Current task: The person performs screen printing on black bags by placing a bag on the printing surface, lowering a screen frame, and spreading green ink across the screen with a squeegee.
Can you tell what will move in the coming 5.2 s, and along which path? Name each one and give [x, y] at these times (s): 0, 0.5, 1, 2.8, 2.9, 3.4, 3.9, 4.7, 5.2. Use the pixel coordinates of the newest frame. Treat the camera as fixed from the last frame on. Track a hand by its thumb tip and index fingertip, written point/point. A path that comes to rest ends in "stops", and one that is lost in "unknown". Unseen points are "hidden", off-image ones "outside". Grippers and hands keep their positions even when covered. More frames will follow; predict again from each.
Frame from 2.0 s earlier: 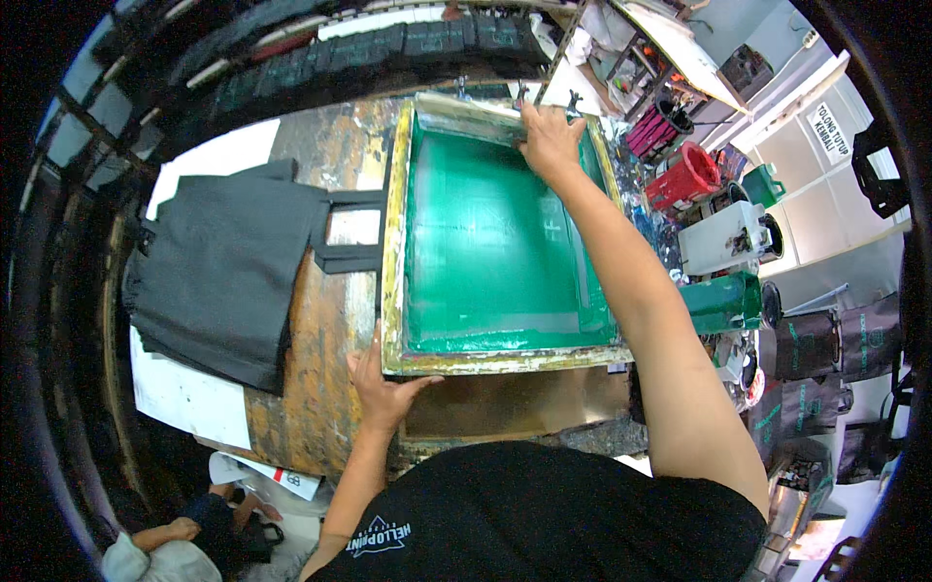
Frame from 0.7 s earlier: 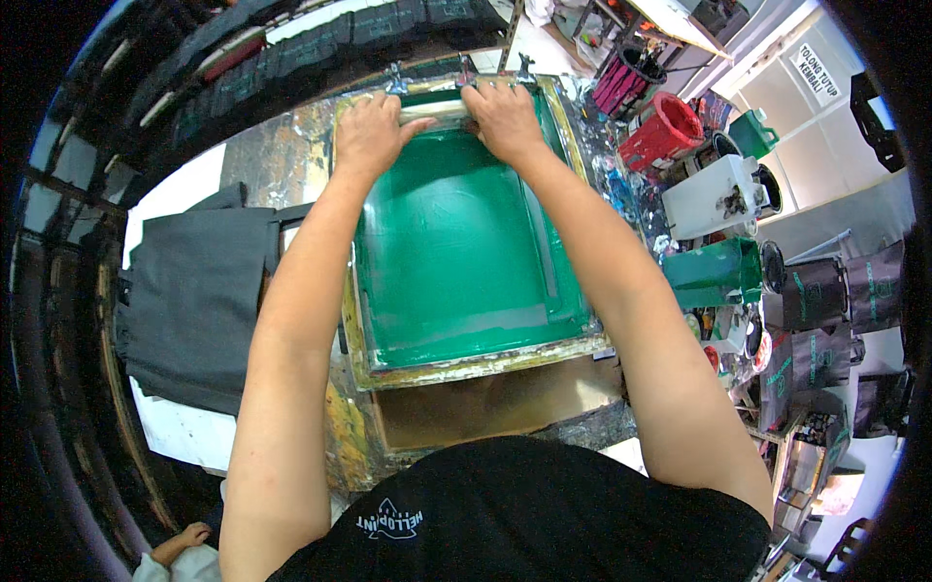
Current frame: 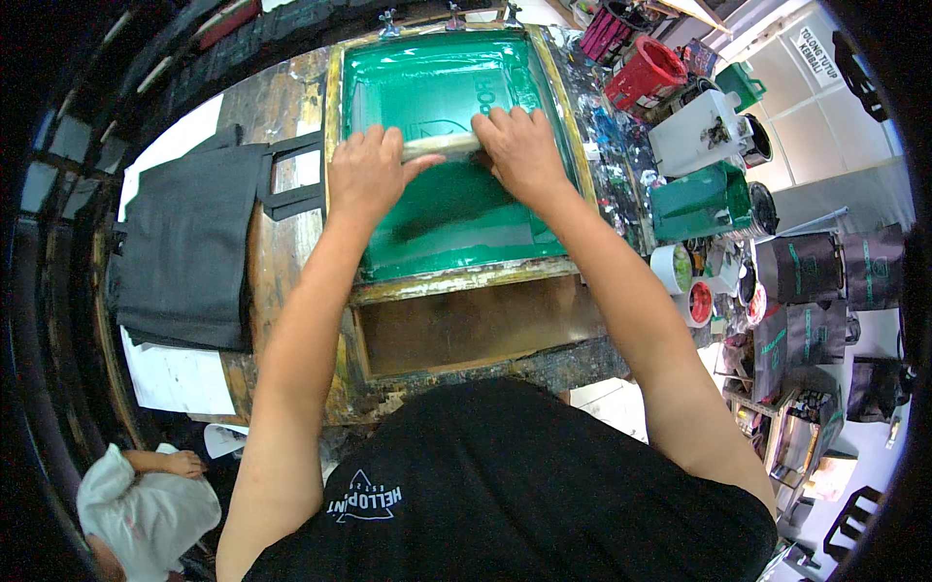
wooden squeegee: [440, 145] [459, 242] [461, 265] outside outside outside outside outside outside
screen printing frame with green ink: [451, 157] [451, 157] [456, 153] [448, 10] [451, 10] [457, 2] outside outside outside
black tote bag: [296, 182] [296, 182] [296, 182] [460, 152] [465, 149] [391, 170] [205, 290] outside outside
left hand: [435, 160]/[389, 153] [450, 261]/[405, 252] [375, 308]/[333, 266] [364, 245]/[321, 199] [360, 242]/[327, 194] [217, 207]/[185, 175] [135, 393]/[110, 390] [269, 239]/[252, 237] [221, 231]/[221, 232]
right hand: [493, 145]/[484, 128] [511, 240]/[506, 230] [505, 275]/[488, 249] outside outside outside outside outside outside

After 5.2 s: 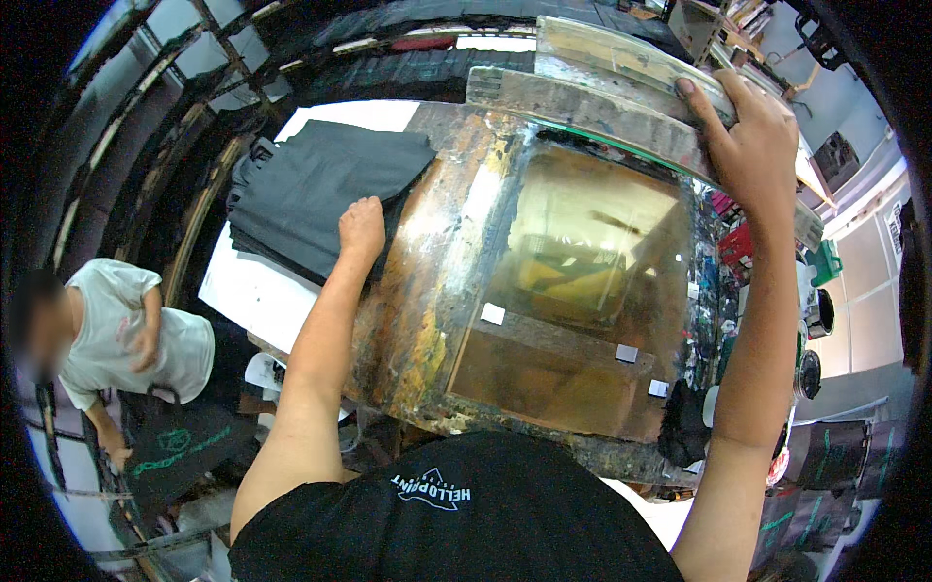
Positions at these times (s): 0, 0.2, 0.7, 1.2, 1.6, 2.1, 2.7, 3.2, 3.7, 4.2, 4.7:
wooden squeegee: [635, 61] [635, 62] [637, 70] [636, 92] [615, 85] [596, 66] [646, 137] [583, 269] [599, 271] [567, 301] [590, 179]
screen printing frame with green ink: [626, 119] [630, 120] [635, 129] [644, 146] [643, 143] [649, 145] [629, 186] [594, 241] [597, 242] [596, 245] [590, 252]
black tote bag: [328, 192] [329, 191] [419, 209] [557, 245] [578, 246] [583, 256] [462, 202] stops
left hand: [372, 211]/[372, 212] [386, 211]/[377, 212] [510, 215]/[500, 212] [619, 311]/[618, 280] [604, 323]/[607, 283] [613, 337]/[616, 295] [511, 204]/[479, 158] [498, 335]/[462, 276] [500, 339]/[463, 277] [494, 340]/[462, 283] [500, 353]/[464, 288]
right hand: [687, 88]/[718, 87] [684, 89]/[716, 87] [685, 88]/[716, 85] [676, 77]/[710, 104] [684, 65]/[709, 89] [680, 71]/[706, 89] [667, 145]/[701, 143] [627, 300]/[635, 255] [641, 314]/[654, 266] [623, 328]/[621, 294] [628, 207]/[629, 173]

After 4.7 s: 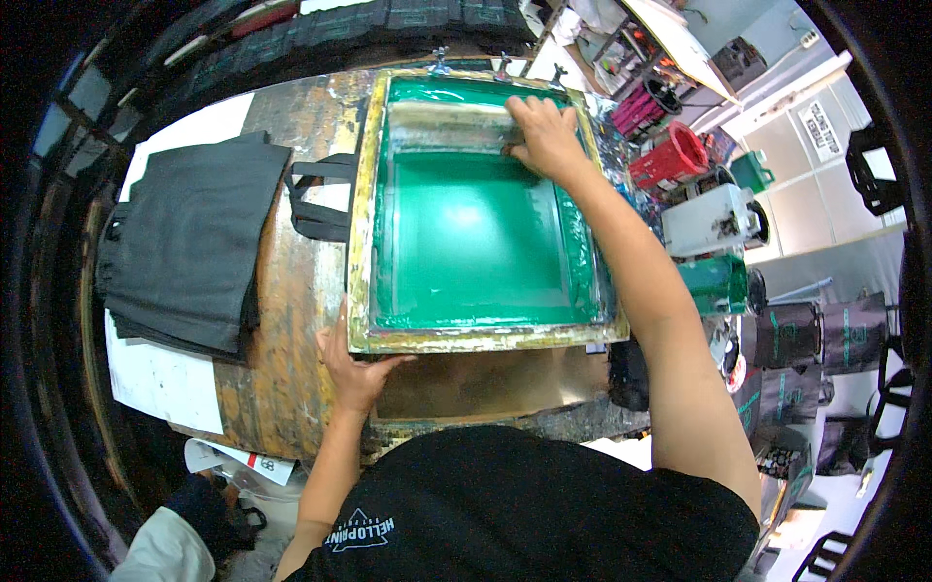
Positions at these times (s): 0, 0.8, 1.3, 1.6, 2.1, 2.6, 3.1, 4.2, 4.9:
wooden squeegee: [463, 127] [477, 216] [490, 261] [486, 179] [465, 103] [464, 83] [467, 106] [481, 204] [484, 304]
left hand: [412, 358]/[349, 301] [406, 347]/[342, 294] [396, 342]/[336, 296] [400, 349]/[338, 301] [409, 367]/[345, 311] [405, 356]/[348, 308] [424, 289]/[369, 207] [474, 217]/[432, 204] [462, 336]/[431, 290]
right hand: [515, 149]/[510, 110] [540, 240]/[542, 188] [552, 271]/[551, 239] [548, 195]/[538, 156] [513, 111]/[505, 75] [517, 105]/[515, 69] [518, 118]/[512, 91] [530, 209]/[524, 195] [531, 312]/[530, 293]

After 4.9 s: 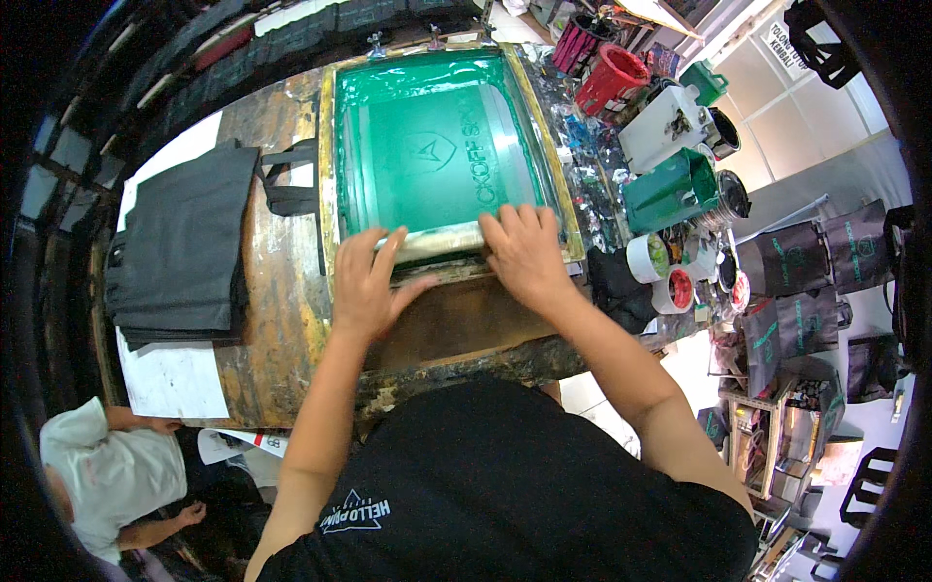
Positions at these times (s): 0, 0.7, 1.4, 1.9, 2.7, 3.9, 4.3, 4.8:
wooden squeegee: [444, 242] [450, 261] [421, 27] outside outside outside outside outside
screen printing frame with green ink: [441, 160] [439, 163] [435, 84] [428, 22] [423, 28] [416, 20] [408, 21] [424, 30]
black tote bag: [288, 182] [288, 182] [288, 182] [438, 160] [300, 214] outside stops
left hand: [428, 276]/[390, 235] [368, 313]/[324, 278] [300, 176]/[229, 156] [343, 251]/[302, 213] [135, 275]/[110, 247] [236, 232]/[223, 238] [213, 226]/[212, 229] [212, 188]/[204, 197]
right hand: [495, 245]/[488, 225] [495, 276]/[490, 243] [433, 13]/[514, 20] outside outside outside outside outside

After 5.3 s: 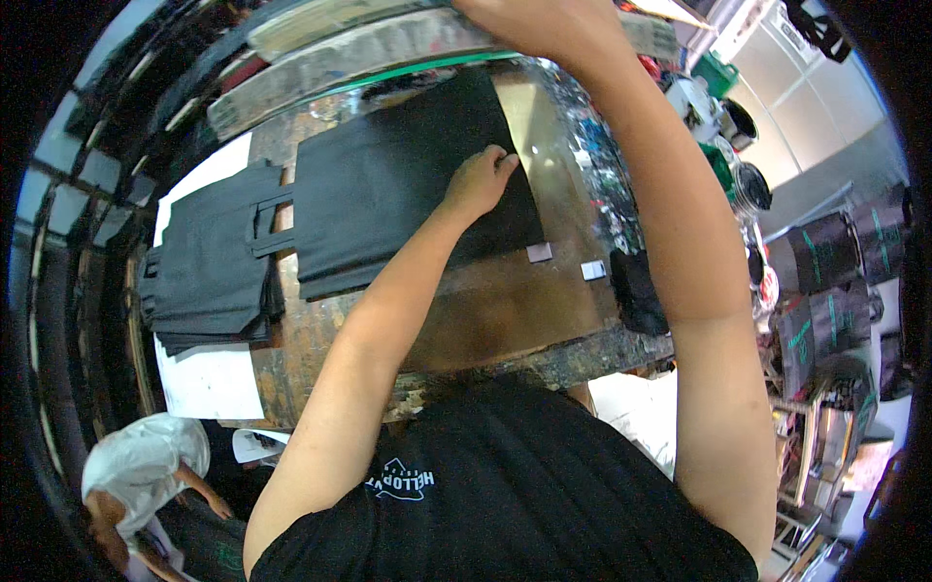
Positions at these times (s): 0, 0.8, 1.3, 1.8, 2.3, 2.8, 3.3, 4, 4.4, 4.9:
wooden squeegee: [371, 13] [290, 28] [291, 31] [404, 56] [447, 182] [450, 231] [423, 109] [447, 149] [475, 234] [467, 171]
screen printing frame with green ink: [430, 51] [428, 58] [437, 56] [434, 103] [455, 167] [462, 171] [467, 187] [470, 180] [469, 170] [471, 172]
black tote bag: [408, 189] [460, 177] [472, 176] [316, 198] stops
left hand: [507, 162]/[498, 157] [525, 230]/[503, 190] [530, 240]/[508, 200] [309, 190]/[280, 165] [409, 298]/[347, 266] [412, 309]/[351, 273] [418, 325]/[354, 282] [412, 310]/[348, 272] stops
right hand: outside outside outside [434, 51]/[496, 33] [517, 191]/[506, 152] [519, 227]/[500, 190] [474, 113]/[464, 82] [507, 160]/[498, 118] [539, 240]/[530, 202] [527, 169]/[514, 138]

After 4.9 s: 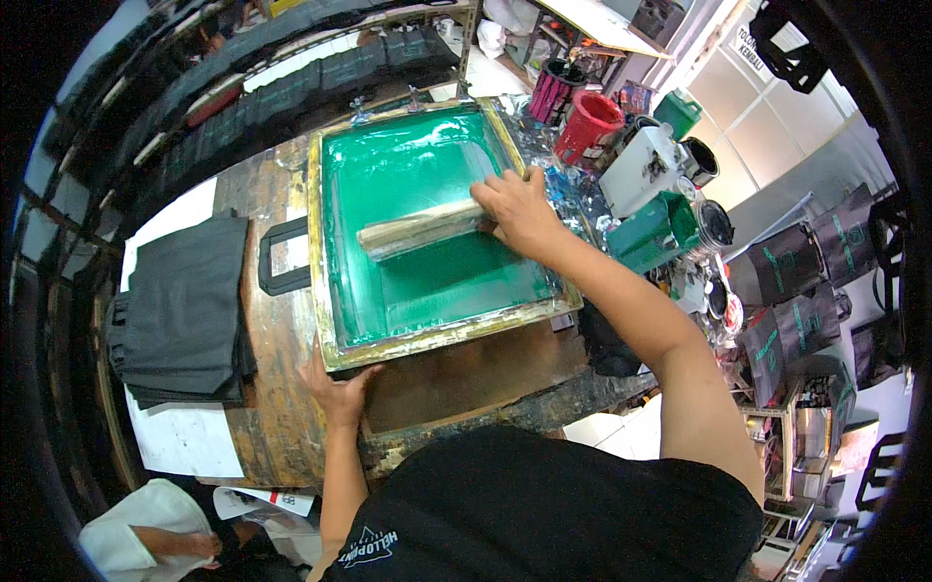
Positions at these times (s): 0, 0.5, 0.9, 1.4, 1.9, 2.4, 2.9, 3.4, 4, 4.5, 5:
wooden squeegee: [433, 228] [410, 150] [401, 133] [398, 120] [391, 135] [396, 130] [403, 160] [425, 249] [432, 314] [445, 331] [435, 315]
left hand: [378, 368]/[315, 335] [387, 381]/[320, 346] [389, 377]/[326, 342] [391, 372]/[326, 335] [383, 372]/[323, 333] [393, 140]/[360, 128] [398, 171]/[361, 167] [418, 263]/[376, 260] [427, 344]/[388, 312] [369, 380]/[328, 343] [361, 366]/[303, 336]
right hand: [491, 223]/[478, 195] [457, 146]/[444, 119] [444, 129]/[434, 102] [445, 125]/[438, 99] [437, 131]/[422, 109] [432, 126]/[420, 112] [442, 154]/[431, 143] [470, 242]/[457, 228] [482, 306]/[466, 290] [483, 341]/[465, 315] [482, 319]/[461, 281]

